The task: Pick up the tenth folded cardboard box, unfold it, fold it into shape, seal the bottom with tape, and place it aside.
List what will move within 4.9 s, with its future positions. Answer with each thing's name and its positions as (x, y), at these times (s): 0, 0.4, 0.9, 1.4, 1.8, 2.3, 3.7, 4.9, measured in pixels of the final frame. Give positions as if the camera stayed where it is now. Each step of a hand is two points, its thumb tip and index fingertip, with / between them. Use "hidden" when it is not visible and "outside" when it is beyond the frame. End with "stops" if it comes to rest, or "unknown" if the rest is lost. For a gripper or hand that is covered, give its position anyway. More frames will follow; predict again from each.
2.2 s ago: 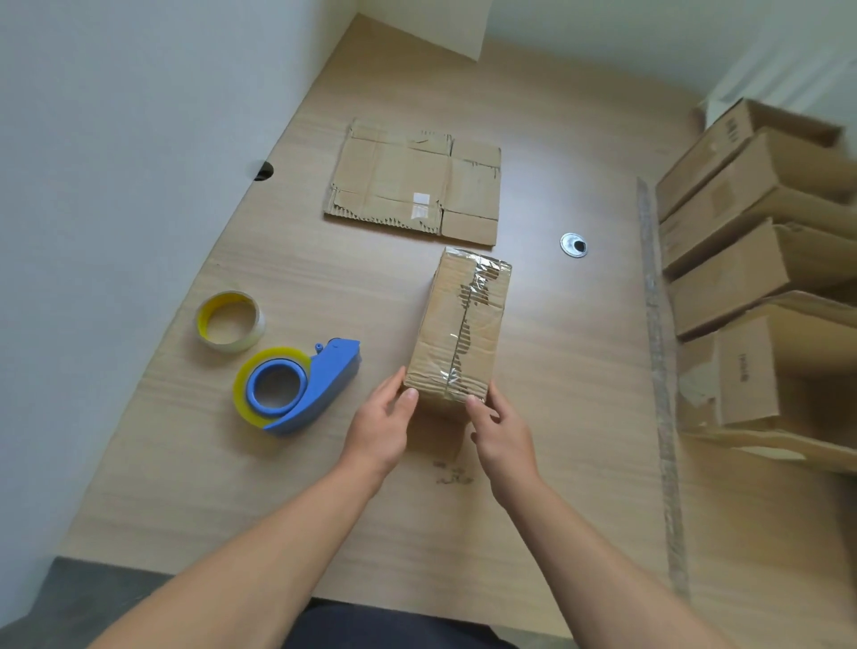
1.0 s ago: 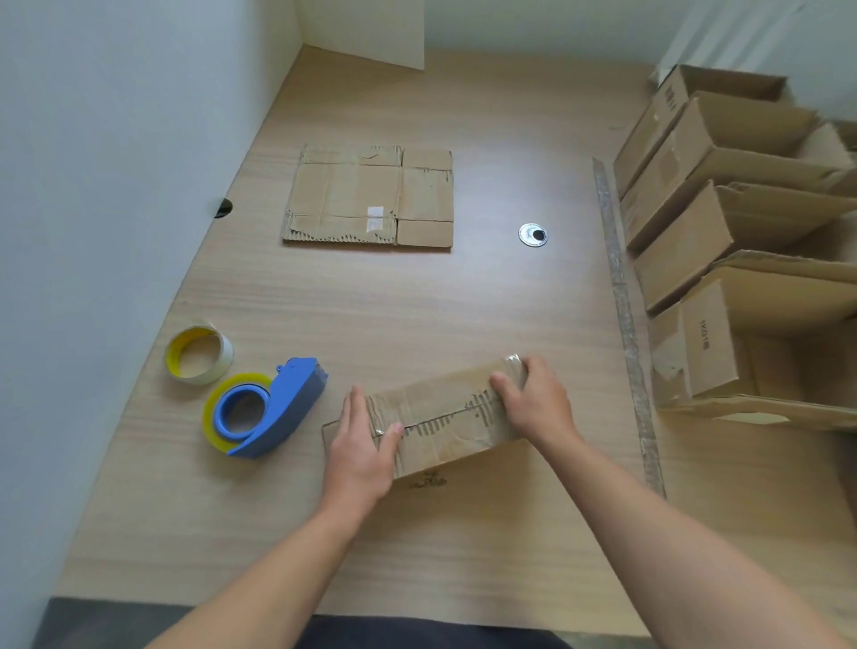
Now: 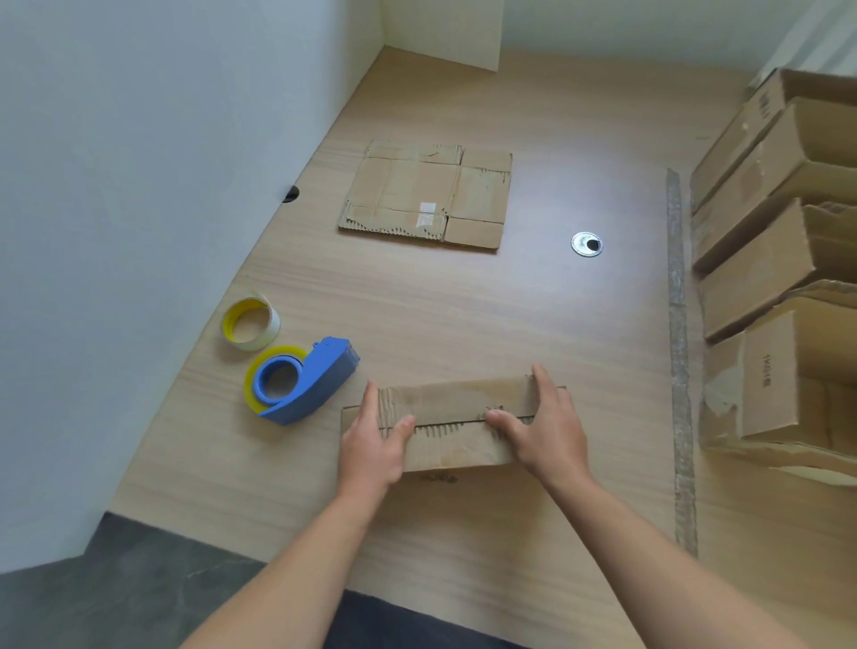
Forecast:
small cardboard box with white shipping label: (455, 426) (466, 429) (464, 430) (457, 434) (458, 436) (466, 406) (465, 413) (470, 429)
left hand: (410, 415)/(369, 378) (392, 416)/(386, 389) (393, 409)/(391, 384) (390, 416)/(386, 412) (373, 420)/(387, 405) (381, 391)/(366, 368) (393, 426)/(389, 403) (397, 433)/(395, 386)
right hand: (488, 409)/(537, 364) (529, 399)/(529, 374) (522, 391)/(521, 382) (519, 422)/(521, 408) (531, 425)/(523, 399) (565, 391)/(566, 379) (546, 386)/(553, 377) (520, 498)/(558, 452)

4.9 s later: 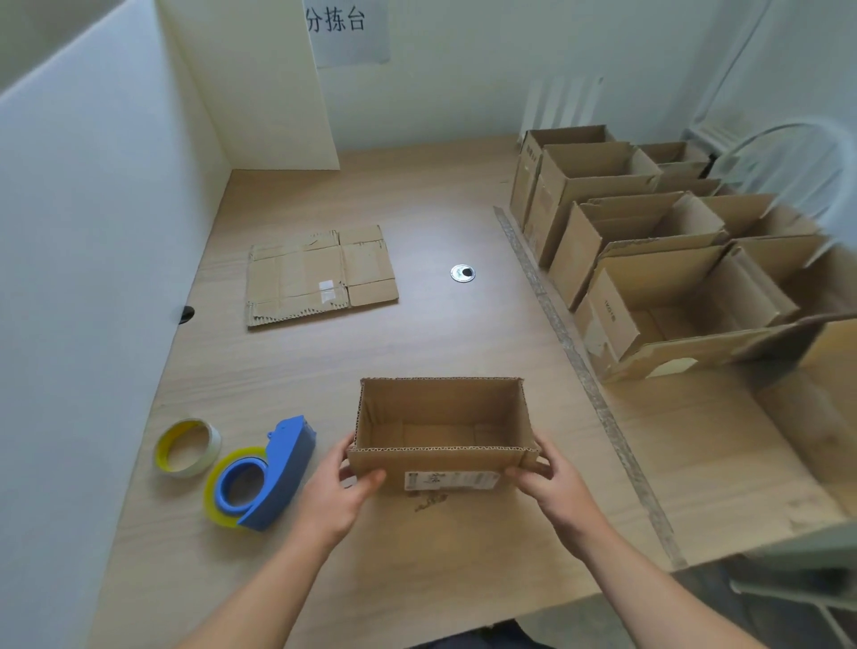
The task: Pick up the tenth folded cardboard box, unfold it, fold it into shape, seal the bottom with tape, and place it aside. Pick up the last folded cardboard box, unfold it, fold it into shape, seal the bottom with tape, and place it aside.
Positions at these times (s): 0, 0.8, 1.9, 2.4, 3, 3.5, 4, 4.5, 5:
small cardboard box with white shipping label: (442, 435) (558, 455) (691, 408) (678, 389) (685, 399) stops
taller cardboard box with torn label remnants: (320, 274) (320, 274) (320, 274) (320, 274) (320, 274) (320, 274) (320, 274) (318, 271) (348, 286)
left hand: (383, 471)/(364, 434) (483, 480)/(475, 439) (687, 457)/(649, 418) (680, 428)/(641, 397) (641, 451)/(610, 421) (421, 397)/(403, 373) (278, 314)/(271, 304) (267, 293)/(247, 285) (301, 296)/(279, 287)
right hand: (502, 471)/(512, 423) (633, 524)/(656, 478) (780, 433)/(807, 397) (772, 408)/(786, 396) (735, 457)/(716, 450) (497, 368)/(493, 360) (369, 294)/(378, 291) (364, 270)/(383, 257) (405, 265)/(411, 270)

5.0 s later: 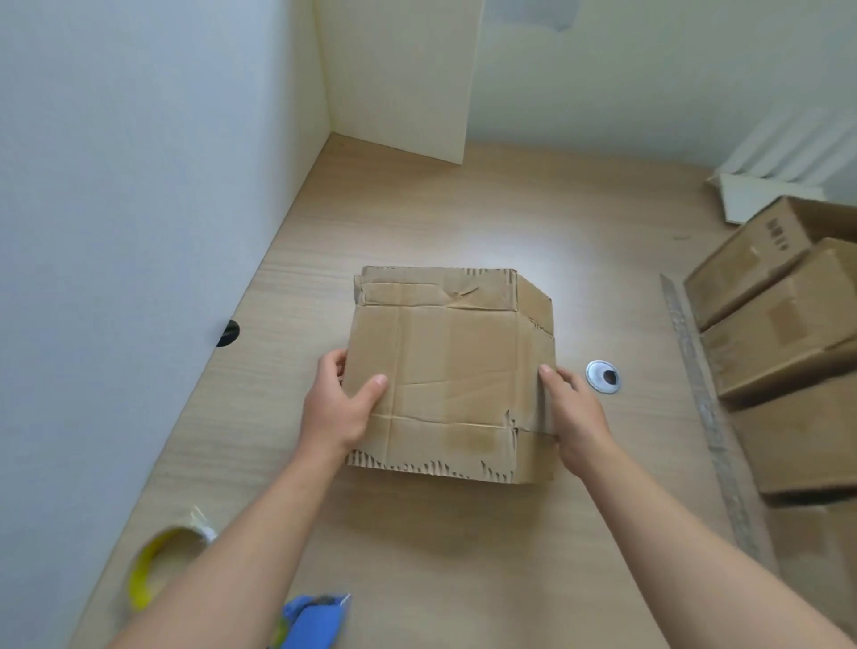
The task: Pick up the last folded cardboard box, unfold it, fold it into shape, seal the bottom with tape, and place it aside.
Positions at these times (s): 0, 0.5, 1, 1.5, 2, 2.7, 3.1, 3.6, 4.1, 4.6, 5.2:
taller cardboard box with torn label remnants: (450, 375) (561, 628) outside outside outside outside outside outside outside outside outside
blue tape dispenser with yellow-core roll: (312, 624) (312, 624) (312, 624) (312, 624) (312, 624) (312, 624) (312, 624) (270, 635) (277, 634) outside outside
left hand: (382, 378)/(355, 353) outside/(428, 613) outside outside outside outside outside outside/(276, 611) outside/(284, 603) outside outside
right hand: (539, 366)/(541, 367) outside/(684, 572) outside outside outside outside/(681, 642) outside/(560, 639) outside outside outside outside

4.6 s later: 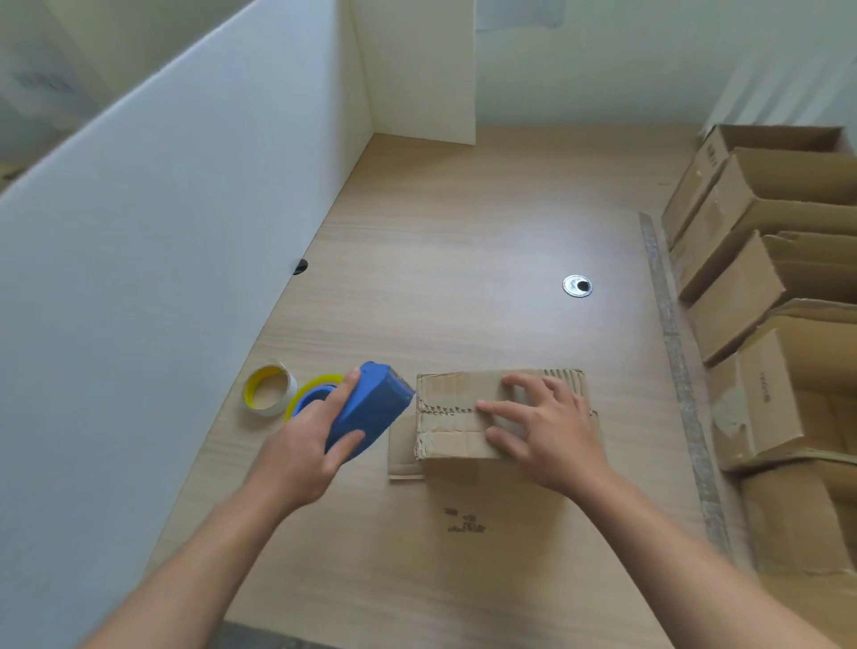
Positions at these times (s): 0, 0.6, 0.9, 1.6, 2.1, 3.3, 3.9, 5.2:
taller cardboard box with torn label remnants: (499, 423) (520, 423) (520, 421) (523, 422) (525, 429) (514, 426) (503, 422) (477, 429)
blue tape dispenser with yellow-core roll: (352, 411) (471, 405) (475, 405) (496, 415) (468, 422) (468, 426) (433, 413) (289, 444)
left hand: (357, 425)/(348, 364) (441, 440)/(476, 408) (428, 442)/(484, 415) (453, 448)/(494, 387) (434, 447)/(467, 383) (437, 440)/(472, 382) (428, 433)/(472, 370) (340, 439)/(372, 432)
right hand: (486, 427)/(476, 403) (501, 426)/(489, 398) (505, 425)/(494, 412) (514, 412)/(503, 406) (603, 401)/(596, 390) (573, 398)/(576, 404) (572, 394)/(576, 390) (552, 394)/(575, 374)

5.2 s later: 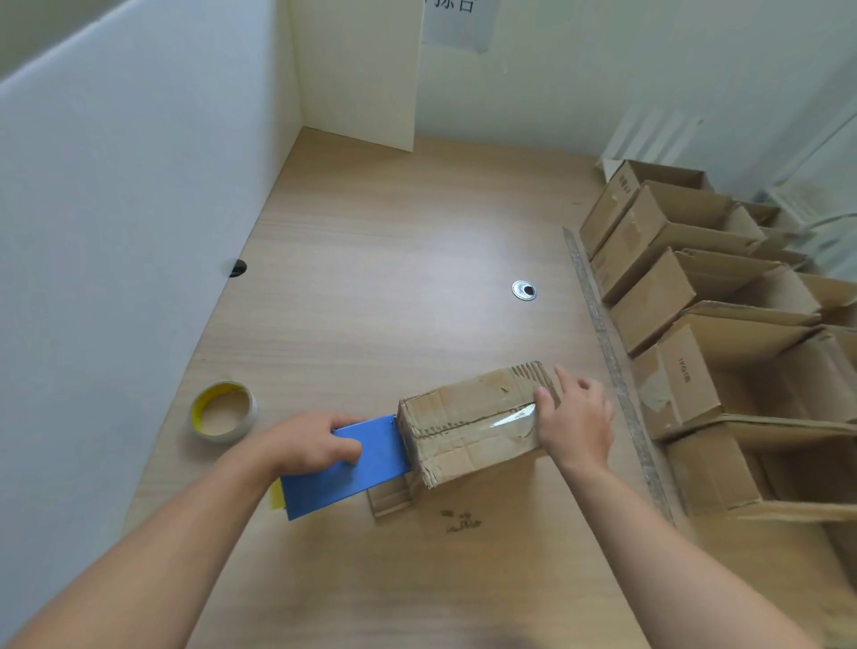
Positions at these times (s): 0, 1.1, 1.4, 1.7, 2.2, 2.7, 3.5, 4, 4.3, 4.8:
taller cardboard box with torn label remnants: (478, 428) (488, 424) (490, 421) (494, 418) (503, 410) (513, 408) (492, 382) stops
blue tape dispenser with yellow-core roll: (341, 466) (354, 481) (367, 476) (366, 485) (363, 437) (369, 425) (382, 428) (372, 431) (379, 420) (389, 411)
left hand: (353, 455)/(378, 443) (366, 464)/(387, 447) (384, 463)/(384, 426) (377, 467)/(379, 419) (363, 431)/(367, 375) (365, 454)/(378, 379) (373, 469)/(408, 406) (371, 434)/(421, 390) (392, 412)/(435, 400) (408, 410)/(430, 409)
right hand: (541, 389)/(556, 369) (438, 480)/(446, 438) (441, 475)/(445, 436) (492, 430)/(502, 390) (526, 412)/(543, 367) (467, 447)/(460, 397) (447, 417)/(445, 417) (557, 438)/(557, 454) (550, 430)/(552, 458) (527, 428)/(519, 449)

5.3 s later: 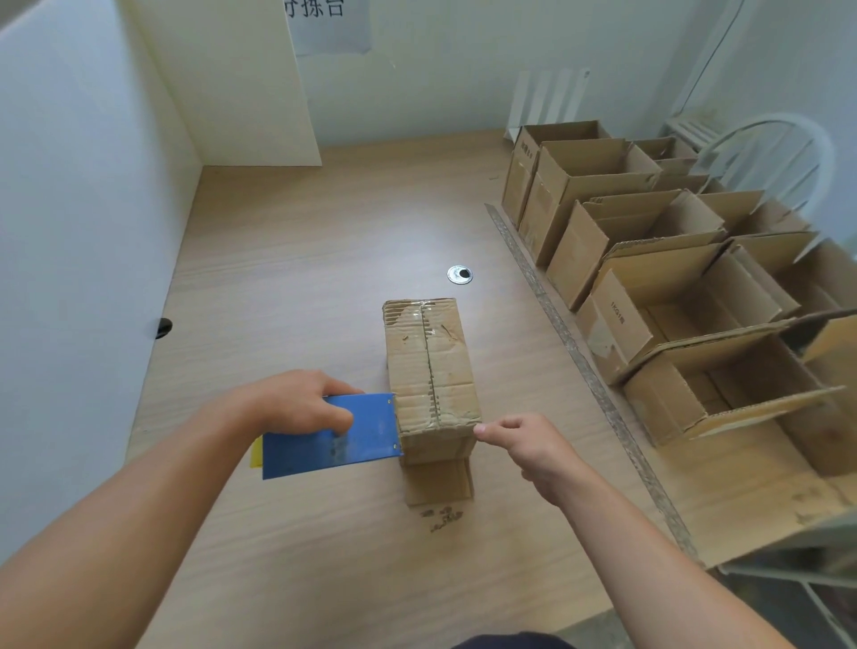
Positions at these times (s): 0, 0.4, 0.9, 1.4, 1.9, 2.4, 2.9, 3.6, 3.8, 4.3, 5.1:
taller cardboard box with torn label remnants: (431, 375) (424, 371) (415, 366) (405, 364) (405, 362) (410, 366) (417, 371) (403, 387) (402, 397) (422, 384) (388, 381)
blue tape dispenser with yellow-core roll: (328, 434) (330, 433) (315, 440) (279, 445) (330, 405) (327, 423) (307, 438) (293, 435) (284, 433) (256, 447) (257, 454)
left hand: (343, 429)/(377, 413) (342, 426)/(381, 408) (314, 438)/(352, 393) (282, 440)/(318, 391) (335, 413)/(343, 357) (349, 418)/(337, 363) (308, 444)/(295, 387) (286, 439)/(274, 377) (279, 434)/(264, 375) (248, 447)/(246, 383) (260, 487)/(266, 408)
right hand: (469, 427)/(475, 443) (471, 416)/(455, 367) (439, 421)/(422, 381) (428, 422)/(415, 378) (425, 421)/(414, 379) (394, 438)/(414, 395) (407, 419)/(408, 376) (436, 450)/(415, 370) (395, 418)/(410, 380) (435, 410)/(398, 382) (435, 433)/(383, 421)

